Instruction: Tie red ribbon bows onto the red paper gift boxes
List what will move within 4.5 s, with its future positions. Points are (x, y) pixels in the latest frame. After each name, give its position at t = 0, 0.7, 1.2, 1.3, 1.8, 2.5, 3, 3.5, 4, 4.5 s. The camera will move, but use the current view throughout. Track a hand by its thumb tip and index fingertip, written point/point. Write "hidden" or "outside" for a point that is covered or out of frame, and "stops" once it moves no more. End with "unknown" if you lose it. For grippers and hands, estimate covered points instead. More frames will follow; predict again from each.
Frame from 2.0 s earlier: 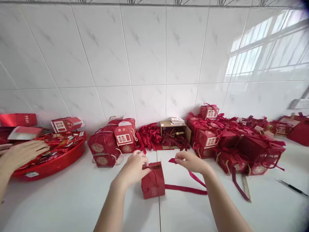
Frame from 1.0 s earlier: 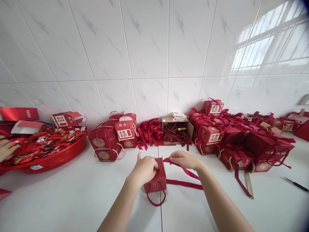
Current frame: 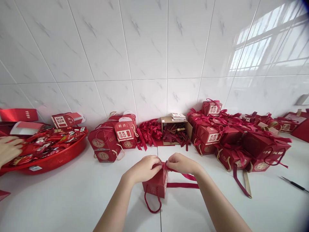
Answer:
red gift box with red cord handle: (156, 180) (155, 179) (158, 178) (159, 177) (164, 179) stops
red satin ribbon: (192, 186) (185, 187) (175, 167) (175, 174) (164, 163) (157, 167) (175, 170) (153, 169) (153, 169) (151, 170)
right hand: (171, 166)/(177, 167) (164, 152)/(164, 157) (199, 141)/(196, 147) (192, 140)/(190, 145) (165, 150)/(165, 154) (158, 158)/(157, 161) (155, 164)/(155, 165) (173, 152)/(172, 149) (171, 165)/(177, 167) (172, 167)/(179, 170)

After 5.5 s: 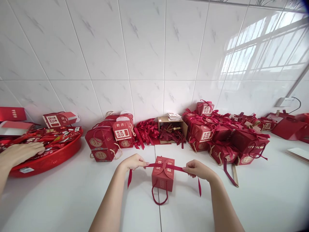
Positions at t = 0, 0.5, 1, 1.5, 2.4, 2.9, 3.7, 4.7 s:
red satin ribbon: (164, 166) (164, 163) (145, 169) hidden (147, 168) (148, 171) (151, 167) (146, 151)
left hand: (151, 165)/(144, 170) (135, 158)/(123, 165) (124, 143)/(126, 150) (123, 138)/(138, 142) (139, 142)/(139, 141) (141, 140)/(140, 139) (141, 139)/(141, 138) (150, 145)/(152, 143)
right hand: (183, 168)/(191, 176) (190, 153)/(194, 162) (183, 143)/(179, 147) (171, 146)/(168, 144) (181, 138)/(185, 131) (180, 138)/(183, 137) (180, 135)/(181, 136) (163, 150)/(154, 151)

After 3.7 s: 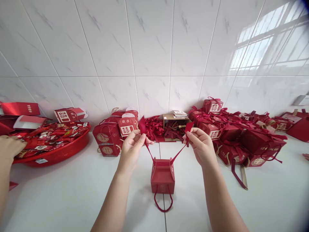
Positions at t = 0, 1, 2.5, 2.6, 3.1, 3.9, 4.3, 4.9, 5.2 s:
red satin ribbon: (163, 166) (160, 150) (163, 168) (163, 169) (164, 169) (171, 166) (171, 167) (168, 163) (166, 163)
left hand: (147, 135)/(146, 135) (155, 142)/(158, 140) (157, 169)/(154, 162) (157, 169)/(154, 165) (153, 168)/(142, 176) (165, 167)/(167, 169) (164, 166)/(168, 167) (164, 162)/(166, 163) (162, 162)/(163, 163)
right hand: (187, 133)/(188, 134) (169, 147)/(159, 148) (170, 168)/(168, 161) (171, 168)/(171, 159) (177, 166)/(182, 174) (179, 165)/(182, 171) (178, 168)/(178, 172) (169, 165)/(167, 163) (169, 167)/(164, 162)

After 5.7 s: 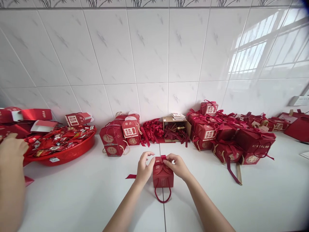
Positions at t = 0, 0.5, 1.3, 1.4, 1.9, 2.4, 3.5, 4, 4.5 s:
red gift box with red cord handle: (163, 173) (163, 175) (162, 175) (163, 174) (163, 176) (163, 175) (161, 180) stops
red satin ribbon: (163, 160) (162, 161) (165, 158) (164, 158) (162, 162) (162, 162) (162, 167) stops
left hand: (155, 158)/(155, 157) (155, 161)/(149, 172) (162, 150)/(164, 150) (162, 158)/(162, 157) (160, 164)/(161, 165) (160, 162)/(161, 164) (158, 167)/(158, 167) stops
right hand: (164, 160)/(163, 163) (165, 161)/(162, 163) (163, 159)/(167, 170) (163, 159)/(167, 169) (163, 161)/(161, 161) (163, 163)/(162, 167) (169, 170)/(167, 166) (163, 165)/(159, 164) (165, 163)/(163, 163)

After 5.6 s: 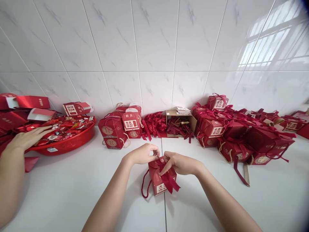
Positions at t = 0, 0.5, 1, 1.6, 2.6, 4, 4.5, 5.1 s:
red gift box with red cord handle: (162, 177) (162, 176) (164, 176) (164, 176) (165, 175) (180, 200) outside outside
red satin ribbon: (164, 167) (164, 167) (164, 168) (166, 169) (165, 166) (193, 205) outside outside
left hand: (156, 157)/(159, 160) (158, 164)/(158, 164) (160, 167)/(159, 166) (166, 161)/(162, 165) (165, 161)/(159, 168) (146, 153)/(146, 149) (146, 152)/(148, 149) (151, 156)/(145, 147)
right hand: (173, 167)/(159, 175) (172, 167)/(159, 174) (173, 167)/(160, 174) (174, 167)/(161, 177) (174, 159)/(171, 153) (186, 216)/(168, 189) (191, 216)/(189, 216) (168, 156)/(167, 152)

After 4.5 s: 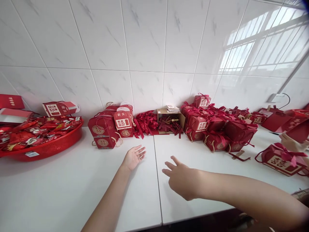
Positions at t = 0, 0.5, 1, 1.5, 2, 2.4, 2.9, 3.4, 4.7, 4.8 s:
red gift box with tan rope handle: (123, 120) (123, 120) (124, 114) (130, 115) (162, 159) (162, 159) (162, 159) (162, 159) (149, 151) (149, 151)
left hand: (140, 148)/(141, 146) (144, 152)/(138, 144) (136, 117)/(123, 112) (134, 119)/(117, 112) (145, 143)/(145, 139) (145, 139)/(143, 137) (146, 139)/(145, 137) (158, 133)/(161, 133) (152, 146)/(152, 138) (151, 146)/(154, 139)
right hand: (182, 197)/(180, 197) (161, 151)/(159, 147) (161, 151)/(158, 149) (162, 148)/(160, 147) (170, 141)/(167, 142) (169, 142)/(166, 143) (171, 127)/(168, 128) (162, 133)/(158, 124) unknown

